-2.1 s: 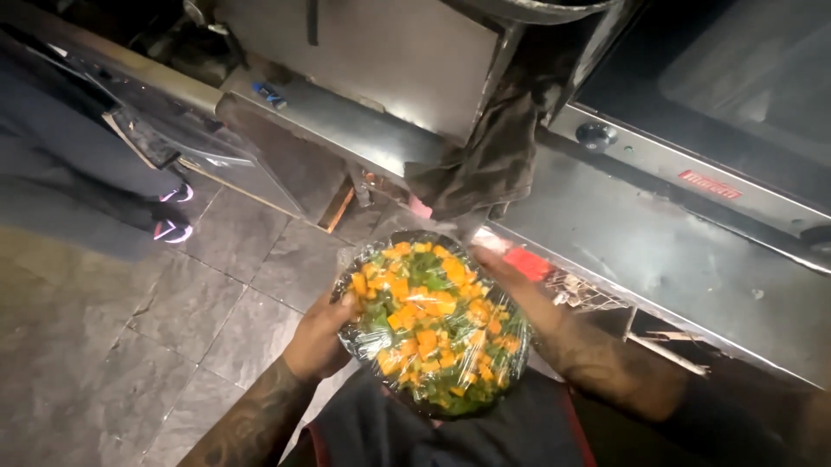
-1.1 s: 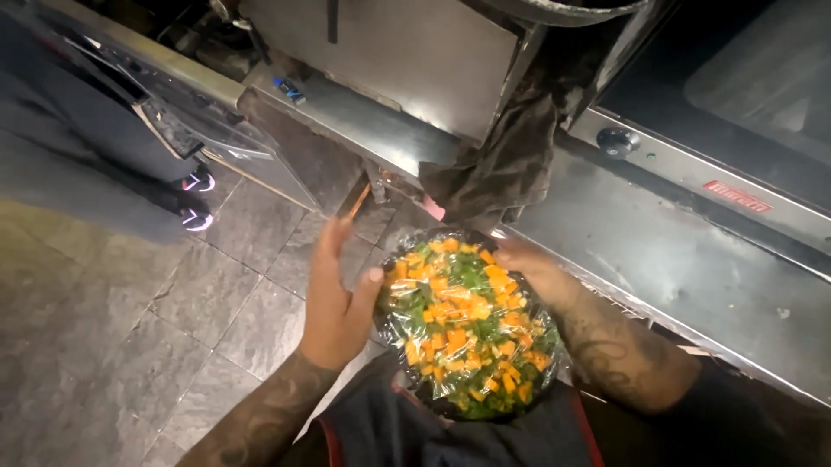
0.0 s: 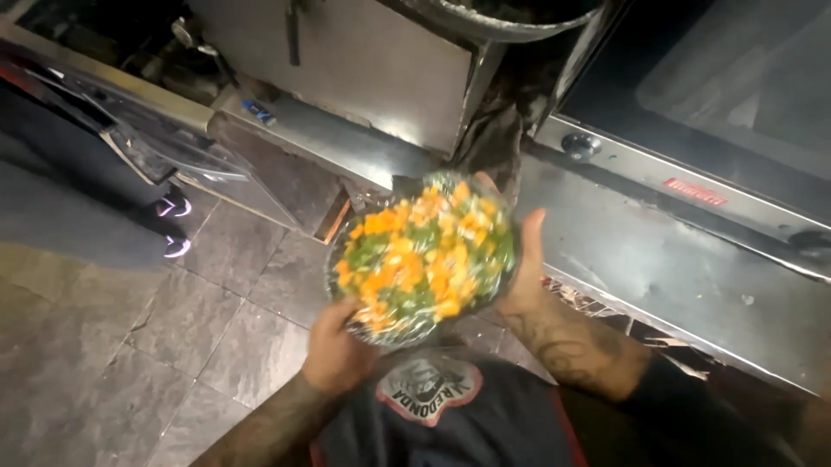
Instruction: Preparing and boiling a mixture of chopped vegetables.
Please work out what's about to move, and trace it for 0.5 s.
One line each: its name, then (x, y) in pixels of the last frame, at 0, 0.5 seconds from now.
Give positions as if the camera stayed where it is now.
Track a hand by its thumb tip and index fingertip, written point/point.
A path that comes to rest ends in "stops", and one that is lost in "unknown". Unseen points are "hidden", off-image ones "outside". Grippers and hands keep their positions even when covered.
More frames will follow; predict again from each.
plastic-wrapped black tray of chopped vegetables: (422, 259) (557, 285)
left hand: (354, 297)/(386, 286) (497, 335)/(498, 333)
right hand: (536, 214)/(470, 184) (559, 331)/(558, 288)

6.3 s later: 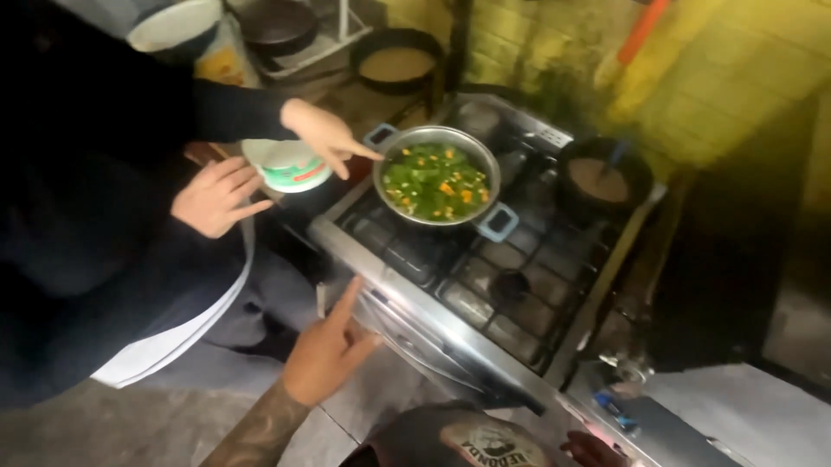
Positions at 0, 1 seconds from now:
left hand: (378, 343)/(356, 277) (495, 240)/(472, 178)

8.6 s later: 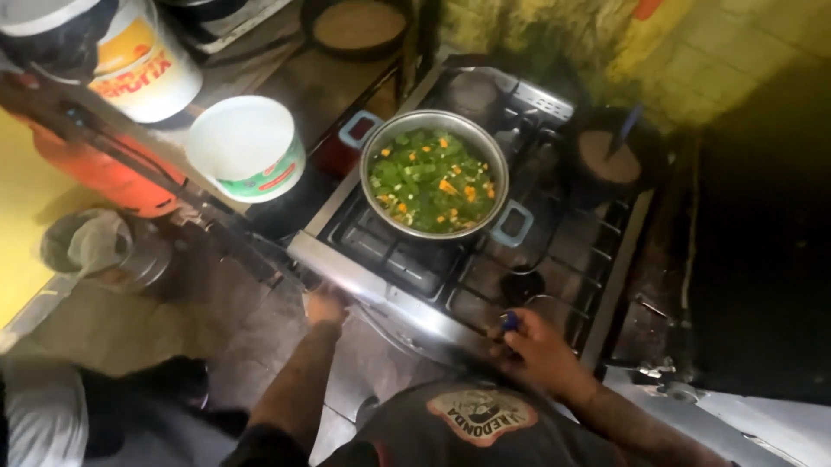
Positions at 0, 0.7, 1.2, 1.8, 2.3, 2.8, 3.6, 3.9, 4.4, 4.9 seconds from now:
steel pot of vegetables with blue handles: (434, 175) (404, 183) (398, 197) (346, 222) (338, 227) (365, 208) (403, 185) (452, 174) (431, 183) (468, 200)
blue lighter: (510, 322) (532, 284) (511, 275) (449, 219) (493, 264) (549, 320) (681, 395) (702, 399) stops
left hand: (331, 283)/(332, 281) (322, 149)/(326, 137) (299, 183)/(300, 192) (248, 271)/(250, 274) (256, 299)/(260, 301) (272, 241)/(272, 248) (338, 133)/(332, 119) (444, 144)/(441, 127) (502, 268)/(520, 246) (505, 459)/(529, 439)
right hand: (510, 335)/(503, 315) (533, 298)/(526, 276) (507, 283)/(504, 265) (451, 223)/(447, 207) (446, 209)/(438, 199) (547, 334)/(550, 311) (680, 410)/(681, 397) (672, 439)/(679, 430) (633, 464)/(640, 452) outside

